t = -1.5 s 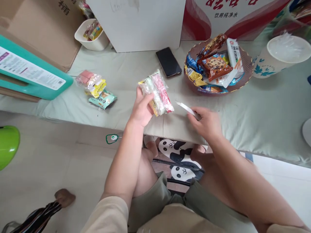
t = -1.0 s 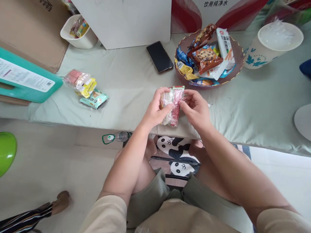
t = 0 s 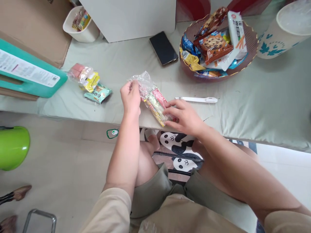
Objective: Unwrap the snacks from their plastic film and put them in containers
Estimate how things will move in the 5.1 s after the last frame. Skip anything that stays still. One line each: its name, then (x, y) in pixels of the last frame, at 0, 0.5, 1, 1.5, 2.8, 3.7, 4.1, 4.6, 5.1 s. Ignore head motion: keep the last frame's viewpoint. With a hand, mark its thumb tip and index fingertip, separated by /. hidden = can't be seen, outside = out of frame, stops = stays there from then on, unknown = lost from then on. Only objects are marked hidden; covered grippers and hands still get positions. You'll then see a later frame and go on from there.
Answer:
clear plastic film: (148, 93) (150, 99) (159, 107) (166, 114) (170, 106) (163, 110) (163, 111) (162, 106) (162, 105)
red snack stick packet: (160, 99) (159, 99) (170, 104) (170, 108) (170, 108) (170, 108) (163, 108) (163, 110) (168, 109)
green snack stick packet: (156, 105) (157, 104) (170, 110) (172, 115) (172, 115) (172, 115) (164, 115) (161, 113) (166, 114)
green snack stick packet: hidden hidden (170, 111) (175, 119) (175, 119) (175, 119) (168, 119) (169, 122) (170, 124)
yellow snack stick packet: (155, 113) (158, 110) (172, 114) (180, 122) (180, 122) (180, 122) (174, 123) (173, 116) (177, 132)
left hand: (137, 75)/(138, 88) (128, 76)/(131, 89) (129, 96)/(130, 98) (142, 101)/(136, 90) (157, 81)/(155, 88) (155, 161)/(155, 164) (157, 97)/(159, 99) (156, 101)/(161, 99) (156, 119)/(167, 109)
right hand: (164, 121)/(163, 115) (184, 115)/(176, 107) (217, 110)/(210, 116) (225, 114)/(217, 110) (198, 136)/(198, 140) (176, 139)/(172, 138) (176, 123)/(166, 106) (174, 119)/(172, 108) (176, 131)/(172, 115)

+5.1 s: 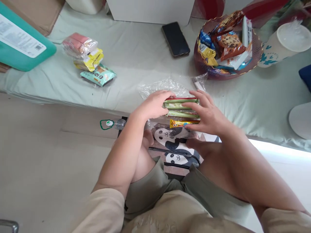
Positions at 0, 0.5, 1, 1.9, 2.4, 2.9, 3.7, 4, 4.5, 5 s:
red snack stick packet: (181, 98) (182, 98) (185, 97) (186, 92) (184, 93) (176, 74) (231, 85) (269, 41) (241, 45) (244, 43)
green snack stick packet: (180, 102) (181, 101) (184, 101) (186, 98) (183, 89) (173, 69) (251, 50) outside (263, 27) (250, 45)
green snack stick packet: (181, 114) (177, 113) (187, 113) (205, 85) (203, 84) hidden hidden hidden (269, 27) (260, 37)
yellow snack stick packet: (184, 123) (181, 120) (190, 120) (208, 96) (207, 96) (218, 93) (243, 87) (287, 45) (245, 50) (265, 54)
left hand: (163, 109)/(176, 100) (171, 107)/(174, 99) (174, 107)/(176, 99) (179, 106)/(178, 97) (177, 95)/(180, 83) (177, 83)/(172, 72) (207, 66)/(212, 72) (214, 43)/(233, 51) (220, 47)/(243, 48) (227, 53)/(236, 59)
right hand: (184, 122)/(181, 106) (182, 121)/(179, 111) (191, 123)/(188, 114) (203, 103)/(199, 99) (202, 100)/(198, 96) unknown

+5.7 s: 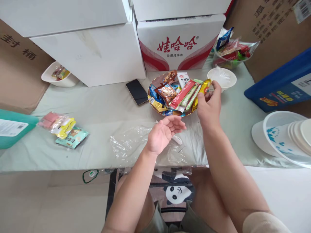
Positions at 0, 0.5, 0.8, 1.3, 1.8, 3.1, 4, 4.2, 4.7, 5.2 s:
clear plastic film: (142, 145) (142, 145) (142, 145) (151, 144) (137, 131) (162, 134) (164, 145) (160, 149) (157, 153) (157, 155)
left hand: (163, 119)/(180, 119) (160, 121)/(172, 124) (144, 121)/(143, 119) (152, 129)/(151, 124) (114, 117)/(112, 124) (127, 119)/(128, 126) (134, 128)/(127, 128) (135, 133)/(127, 126) (124, 138)/(115, 140) (126, 159)/(122, 146)
right hand: (199, 94)/(210, 81) (200, 98)/(198, 98) (177, 123)/(177, 122) (168, 137)/(166, 137) (180, 141)/(172, 127) (195, 120)/(199, 124) (199, 149)/(198, 152) (194, 154)/(195, 156) (192, 157)/(191, 159) (192, 155)/(190, 158)

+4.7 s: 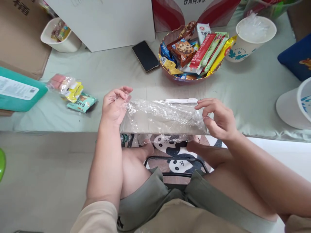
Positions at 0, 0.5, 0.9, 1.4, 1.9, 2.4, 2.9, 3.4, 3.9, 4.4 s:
clear plastic film: (164, 118) (163, 121) (158, 118) (155, 120) (156, 123) (164, 127) (166, 126) (160, 128) (170, 135) (180, 137)
left hand: (131, 96)/(122, 101) (134, 119)/(129, 107) (129, 98)/(122, 101) (120, 96)/(121, 107) (122, 117)/(116, 121) (131, 140)/(129, 138) (143, 144)/(142, 145) (148, 144)/(146, 146) (143, 136)/(139, 135) (159, 116)/(155, 117)
right hand: (203, 119)/(203, 120) (202, 120)/(200, 121) (201, 123)/(200, 125) (192, 129)/(189, 131) (194, 127)/(192, 129) (198, 118)/(195, 120) (200, 114)/(197, 118) (171, 120)/(159, 109) (186, 125)/(185, 112) (181, 113)/(180, 110)

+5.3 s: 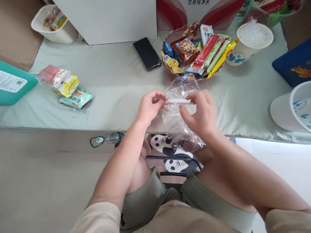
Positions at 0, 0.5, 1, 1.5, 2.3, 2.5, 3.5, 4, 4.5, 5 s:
clear plastic film: (180, 113) (182, 110) (176, 111) (178, 116) (176, 121) (178, 118) (179, 98) (176, 97) (175, 109) (173, 98)
left hand: (167, 100)/(165, 98) (169, 97)/(166, 95) (161, 94)/(163, 96) (165, 101)/(163, 101) (168, 102)/(173, 101) (164, 100)/(171, 95) (170, 103)/(172, 103) (166, 109)/(164, 110) (163, 120)/(159, 117) (168, 117)/(166, 114)
right hand: (183, 104)/(185, 100) (177, 106)/(176, 110) (168, 113)/(168, 115) (186, 102)/(188, 88) (188, 106)/(194, 107) (189, 99)/(193, 92) (179, 101)/(187, 103) (192, 105)/(204, 78) (196, 128)/(205, 93) (188, 108)/(190, 90)

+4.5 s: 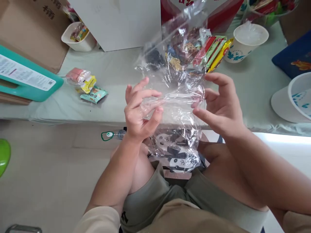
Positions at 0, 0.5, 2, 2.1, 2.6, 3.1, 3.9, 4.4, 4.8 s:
clear plastic film: (174, 94) (174, 89) (177, 101) (176, 102) (180, 96) (182, 98) (184, 107) (181, 98) (182, 97)
left hand: (165, 104)/(161, 103) (170, 106)/(168, 104) (168, 101)/(164, 85) (167, 103)/(165, 87) (174, 99)/(171, 98) (164, 86)/(166, 97) (174, 100)/(176, 96) (178, 104)/(182, 96) (188, 105)/(180, 93)
right hand: (191, 106)/(198, 78) (187, 96)/(189, 81) (181, 99)/(193, 81) (183, 100)/(193, 82) (186, 97)/(188, 93) (200, 84)/(196, 93) (182, 115)/(191, 116) (184, 96)/(184, 99) (187, 99)/(185, 93)

